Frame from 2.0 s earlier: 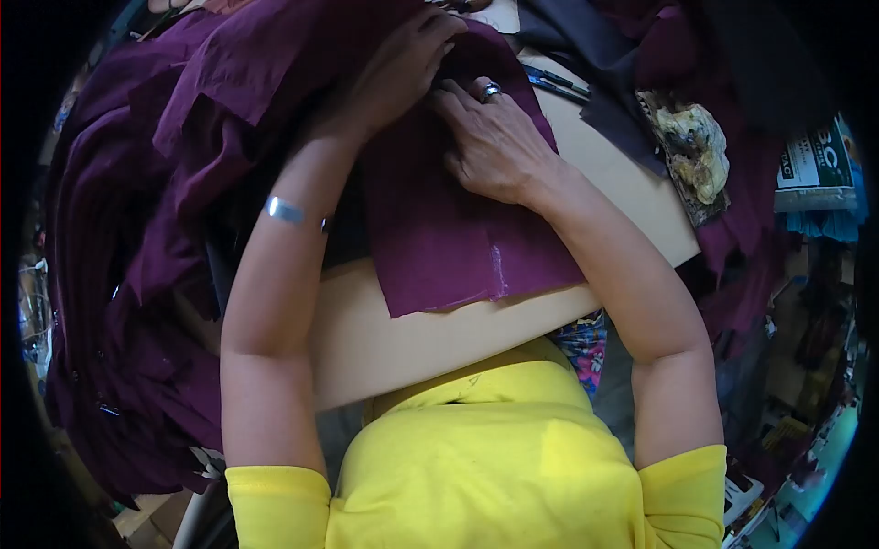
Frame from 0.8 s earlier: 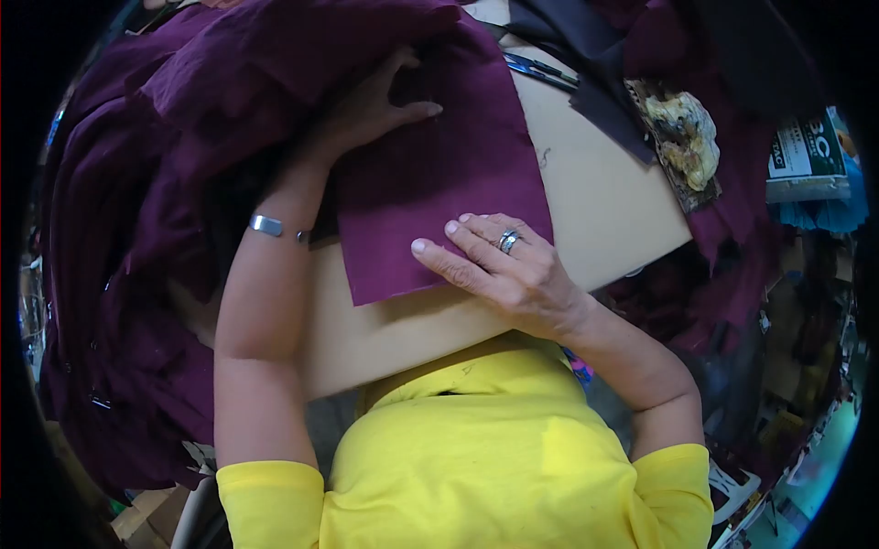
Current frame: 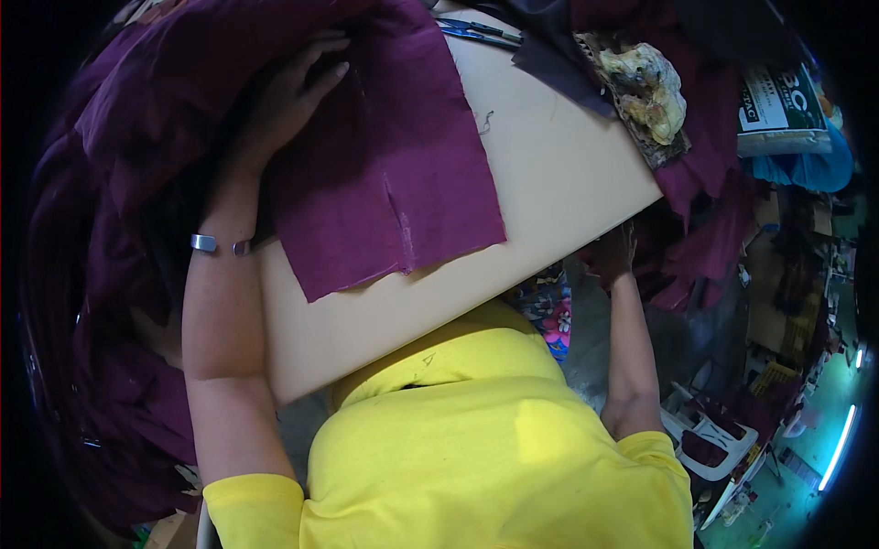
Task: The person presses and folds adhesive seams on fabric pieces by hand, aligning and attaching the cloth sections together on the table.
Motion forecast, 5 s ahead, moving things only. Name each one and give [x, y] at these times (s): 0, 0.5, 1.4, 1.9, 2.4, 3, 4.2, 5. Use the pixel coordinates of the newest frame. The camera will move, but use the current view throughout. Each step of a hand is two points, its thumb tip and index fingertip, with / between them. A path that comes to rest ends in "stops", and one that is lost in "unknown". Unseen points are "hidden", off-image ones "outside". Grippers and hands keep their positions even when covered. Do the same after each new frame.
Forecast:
maroon garment with dark lining: [350, 107] [337, 100] [331, 115] [333, 116] [329, 119] [330, 124] [339, 109] [338, 109]
left hand: [341, 70]/[346, 41] [330, 41]/[344, 27] [341, 39]/[347, 31] [326, 44]/[328, 39] [325, 45]/[328, 38] [324, 46]/[330, 38] [324, 45]/[330, 40] [332, 46]/[342, 34]
right hand: [586, 248]/[595, 209] [593, 256]/[599, 229] [388, 71]/[346, 53] [396, 114]/[365, 109] [429, 182]/[380, 165] [441, 227]/[384, 197] [595, 240]/[599, 207] [400, 54]/[340, 41]

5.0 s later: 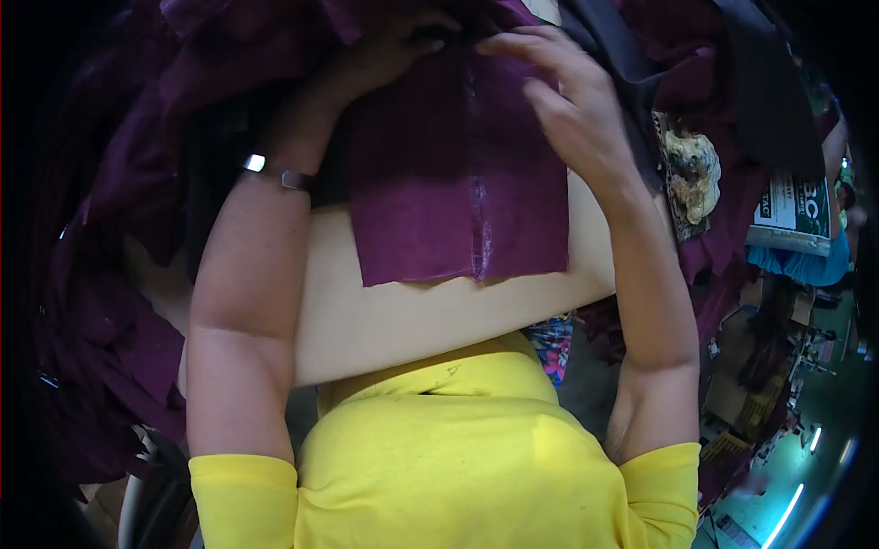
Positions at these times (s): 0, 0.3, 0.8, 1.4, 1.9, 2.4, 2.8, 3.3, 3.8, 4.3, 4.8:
maroon garment with dark lining: [419, 99] [418, 107] [420, 109] [414, 106] [417, 95] [323, 57] [335, 29] [272, 79] [261, 181] [259, 131] [390, 94]
left hand: [444, 37]/[457, 29] [438, 45]/[452, 32] [437, 44]/[456, 30] [439, 45]/[452, 30] [443, 44]/[464, 31] [482, 21]/[496, 7] [448, 86]/[463, 85] unknown
right hand: [536, 81]/[490, 43] [501, 82]/[457, 52] [511, 126]/[462, 107] [501, 285]/[473, 262] [505, 99]/[468, 77] unknown

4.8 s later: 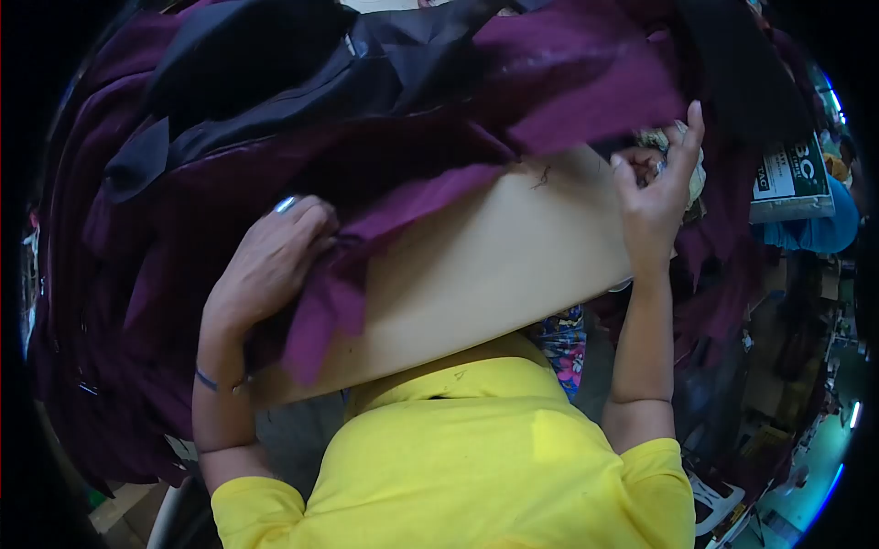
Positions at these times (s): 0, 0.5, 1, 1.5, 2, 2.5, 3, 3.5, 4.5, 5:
maroon garment with dark lining: [378, 137] [382, 157] [377, 202] [373, 208] [364, 194] [393, 182] stops
left hand: [322, 239]/[322, 231] [274, 259]/[275, 229] [338, 263]/[342, 230] [291, 259]/[326, 238] [441, 214]/[441, 129] [460, 223]/[484, 193] [481, 212]/[497, 187] [481, 208]/[486, 186] [485, 217]/[486, 200] [483, 220]/[492, 205]
right hand: [621, 159]/[688, 106] [588, 166]/[569, 107] [553, 198]/[546, 125] [528, 169]/[526, 103] [510, 150]/[496, 94] [496, 141]/[473, 92] [501, 133]/[486, 89] [502, 137]/[486, 96] [509, 134]/[487, 102] [511, 129]/[490, 96]

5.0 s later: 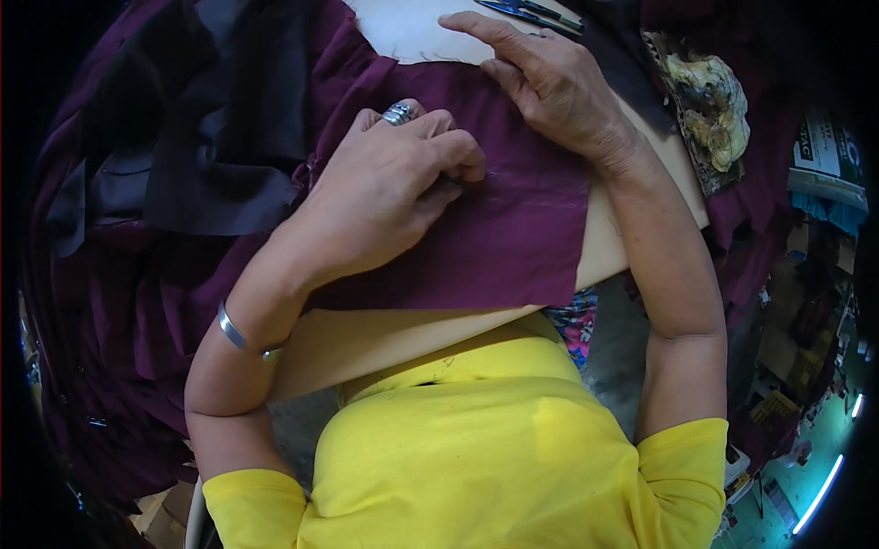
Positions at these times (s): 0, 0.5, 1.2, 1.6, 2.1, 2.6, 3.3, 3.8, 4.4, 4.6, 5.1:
maroon garment with dark lining: [327, 158] [327, 158] [327, 158] [327, 158] [327, 158] [322, 165] [316, 157] [315, 157] [311, 162] [311, 163] [304, 160]
left hand: [450, 189]/[461, 168] [469, 192]/[484, 180] [514, 204]/[529, 197] [525, 210]/[544, 206] [466, 198]/[470, 182] [406, 208]/[431, 191] [383, 181]/[396, 167] [362, 179]/[372, 164] [353, 169]/[360, 161] [345, 177]/[359, 163] [325, 168]/[345, 149]
right hand: [483, 60]/[443, 18] [487, 67]/[446, 29] [486, 89]/[448, 48] [487, 89]/[450, 49] [487, 89]/[450, 48] [484, 84]/[448, 53] [501, 78]/[462, 44] [502, 75]/[466, 42] [506, 71]/[474, 38] [506, 69]/[477, 38] [512, 62]/[483, 25]

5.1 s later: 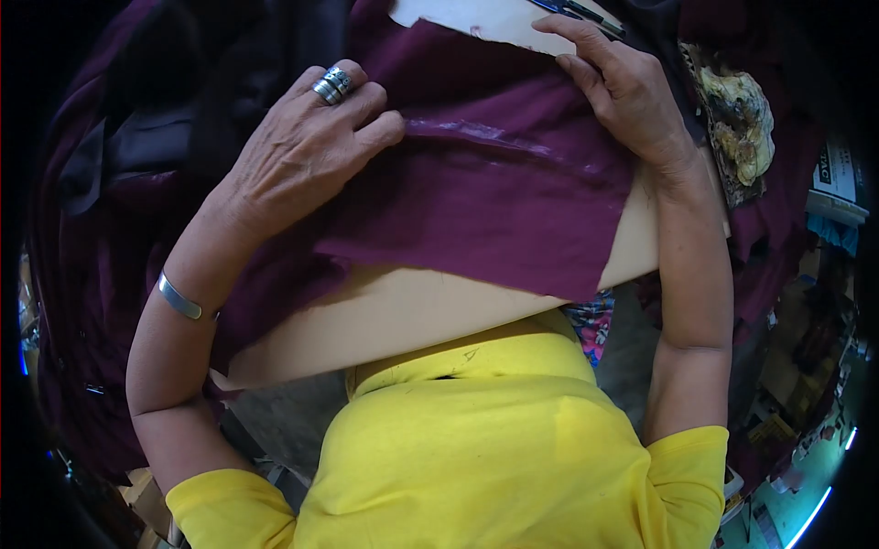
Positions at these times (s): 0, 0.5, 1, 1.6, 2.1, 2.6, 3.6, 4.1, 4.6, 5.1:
maroon garment with dark lining: [343, 130] [343, 124] [330, 116] [351, 105] stops
left hand: [363, 141]/[386, 124] [348, 120]/[367, 103] [319, 147]/[315, 63] [528, 195]/[556, 173] [513, 202]/[558, 190] [498, 237]/[559, 224] [491, 234]/[559, 201] [504, 233]/[561, 197] [461, 200]/[520, 159] [470, 209]/[533, 173]
right hand: [558, 57]/[534, 18] [553, 55]/[531, 17] [542, 51]/[519, 10] [571, 90]/[562, 26] [588, 107]/[581, 35] [587, 100]/[579, 40] [595, 104]/[575, 47] [588, 97]/[559, 22] [572, 74]/outside [566, 78]/[542, 15]

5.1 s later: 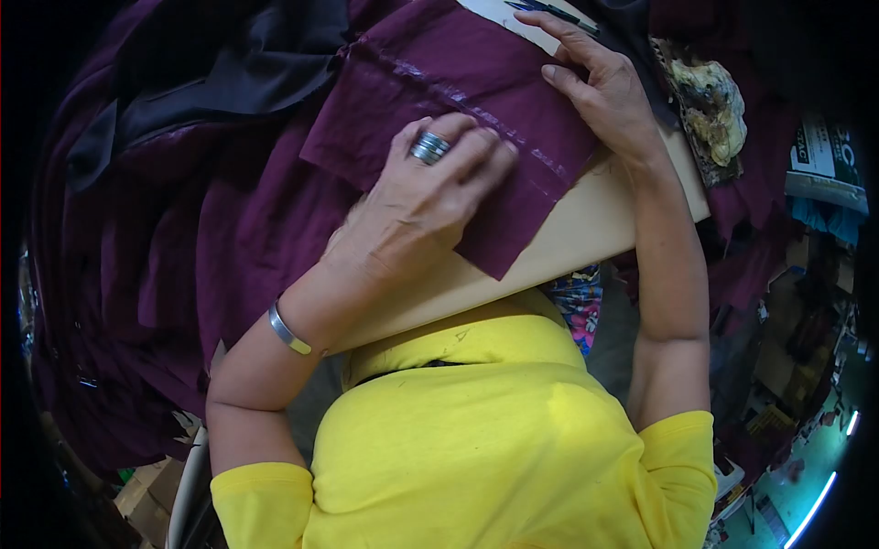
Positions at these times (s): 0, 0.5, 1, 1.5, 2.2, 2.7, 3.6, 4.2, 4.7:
maroon garment with dark lining: [350, 96] [350, 96] [350, 96] [350, 96] [352, 98] [350, 100] [375, 111] stops
left hand: [459, 190]/[517, 155] [438, 162]/[469, 120] [422, 170]/[489, 130] [427, 174]/[488, 130] [389, 150]/[452, 105] [387, 134]/[432, 90] [395, 145]/[450, 112] [388, 156]/[459, 134] [396, 150]/[433, 119]
right hand: [544, 73]/[521, 17] [532, 52]/outside [500, 77]/outside [565, 175]/[531, 59] [493, 45]/outside [492, 42]/outside [495, 51]/outside [492, 48]/outside [488, 41]/outside

